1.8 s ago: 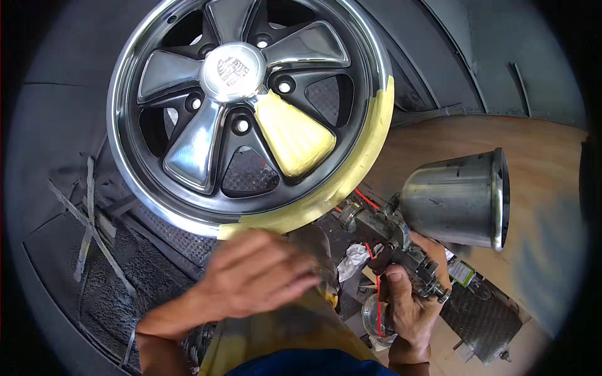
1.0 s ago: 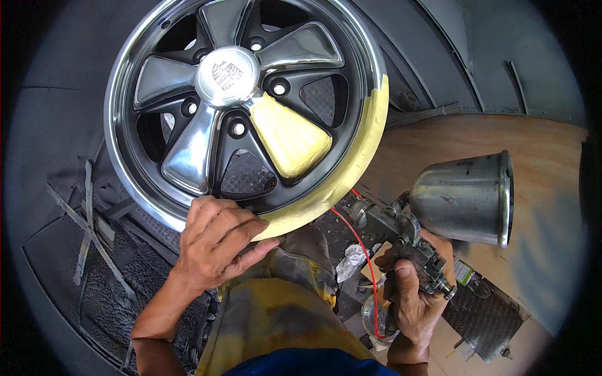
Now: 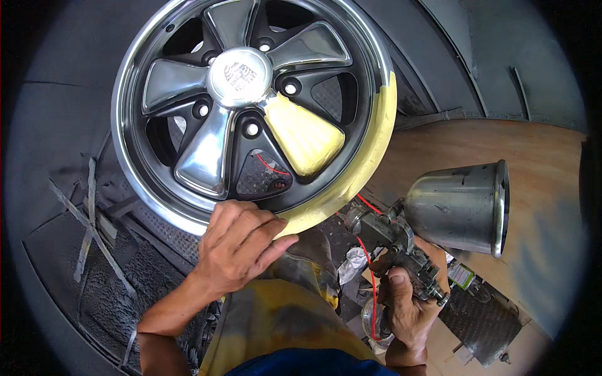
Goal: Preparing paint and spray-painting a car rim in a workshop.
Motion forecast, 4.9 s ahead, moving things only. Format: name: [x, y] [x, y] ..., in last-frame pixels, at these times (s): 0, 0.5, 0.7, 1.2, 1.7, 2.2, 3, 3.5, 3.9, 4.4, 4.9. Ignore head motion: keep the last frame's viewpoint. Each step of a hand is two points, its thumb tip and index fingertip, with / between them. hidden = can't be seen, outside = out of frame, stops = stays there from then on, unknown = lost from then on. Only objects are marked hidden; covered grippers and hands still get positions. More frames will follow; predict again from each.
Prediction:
metal spray gun with paint cup: [420, 226] [477, 236] [472, 239] [468, 236] [460, 221] [437, 197] [430, 204] [436, 201] [449, 204] [435, 202] [436, 202]
red air hose: [370, 263] [365, 259] [366, 257] [365, 246] [380, 241] [394, 253] [389, 233] [392, 245] stops
left hand: [285, 240]/[282, 223] [316, 227]/[328, 203] [346, 250]/[355, 227] [406, 302]/[410, 295] [397, 301]/[404, 292] [359, 251]/[376, 234] [334, 205]/[362, 208] [335, 203]/[361, 205] [335, 202]/[363, 208] [334, 204]/[359, 205] [330, 206]/[355, 206]
right hand: [397, 266]/[409, 241] [456, 249]/[460, 238] [453, 251]/[455, 244] [449, 252]/[450, 244] [439, 246]/[446, 230] [413, 231]/[422, 210] [408, 245]/[416, 223] [418, 239]/[424, 219] [433, 233]/[434, 219] [418, 238]/[423, 219] [418, 237]/[424, 217]

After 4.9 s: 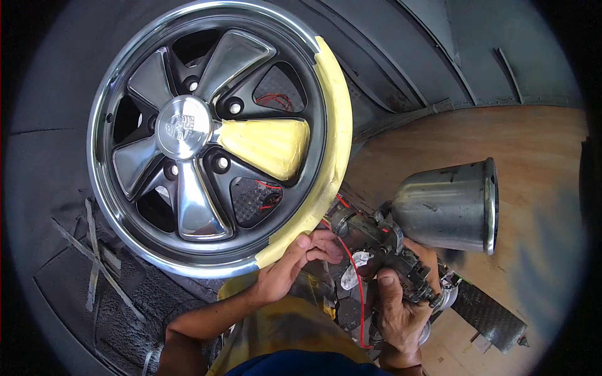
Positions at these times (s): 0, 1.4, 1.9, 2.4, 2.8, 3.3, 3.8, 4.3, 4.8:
metal spray gun with paint cup: [407, 226] [345, 296] [381, 275] [384, 251] [385, 209] [392, 192] [401, 195] [391, 210] [393, 253]
red air hose: [357, 275] [404, 262] [340, 265] [411, 272] [352, 265] [409, 238] [342, 265] [356, 284] [323, 246]
left hand: [300, 234]/[329, 229] [327, 226]/[329, 239] [281, 264]/[272, 261] [374, 259]/[360, 247] [393, 225]/[362, 217] [400, 206]/[374, 201] [404, 209]/[378, 197] [374, 273]/[371, 244] [277, 243]/[311, 150]
right hand: [384, 268]/[397, 241] [335, 328]/[341, 308] [365, 302]/[370, 286] [368, 278]/[372, 262] [372, 226]/[368, 225] [382, 205]/[376, 206] [388, 208]/[383, 210] [375, 226]/[373, 222] [366, 280]/[374, 265]

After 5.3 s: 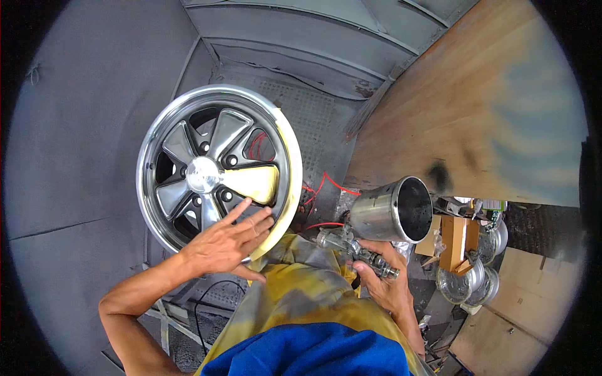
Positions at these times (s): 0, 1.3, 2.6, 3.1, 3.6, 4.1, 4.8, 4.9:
metal spray gun with paint cup: [373, 226] [421, 296] [452, 264] [421, 209] [427, 210] [453, 291] [451, 329] [450, 333]
red air hose: [323, 225] [377, 292] [350, 274] [338, 237] [341, 238] [372, 274] [381, 375] [381, 374]
left hand: [262, 281]/[268, 223] [382, 326]/[383, 315] [413, 306]/[417, 300] [394, 270]/[396, 263] [392, 268]/[396, 260] [408, 319]/[413, 311] [416, 347]/[416, 344] [418, 348]/[417, 345]
right hand: [351, 268]/[358, 246] [396, 319]/[405, 305] [384, 309]/[382, 304] [368, 310]/[366, 312] [373, 304]/[370, 303] [364, 320]/[361, 320] [270, 316]/[269, 314] [270, 309]/[270, 306]

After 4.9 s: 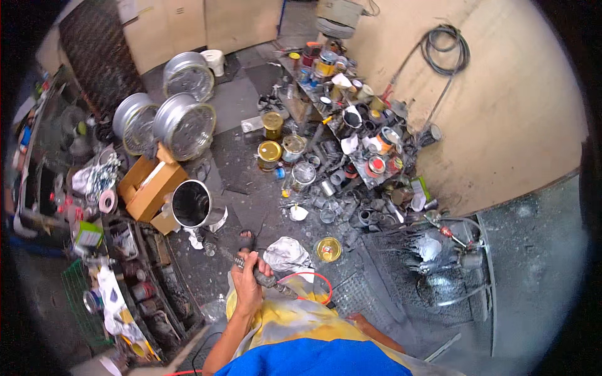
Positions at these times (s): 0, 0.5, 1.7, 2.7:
metal spray gun with paint cup: [199, 216] [173, 145] [199, 161] [232, 115]
red air hose: [322, 278] [268, 207] [265, 185] [196, 271]
left hand: [252, 255]/[250, 261] [204, 166]/[204, 179] [219, 171]/[221, 180] [260, 154]/[252, 150]
right hand: [344, 322]/[341, 320] [307, 292]/[308, 292] [339, 278]/[341, 276] [223, 145]/[225, 137]

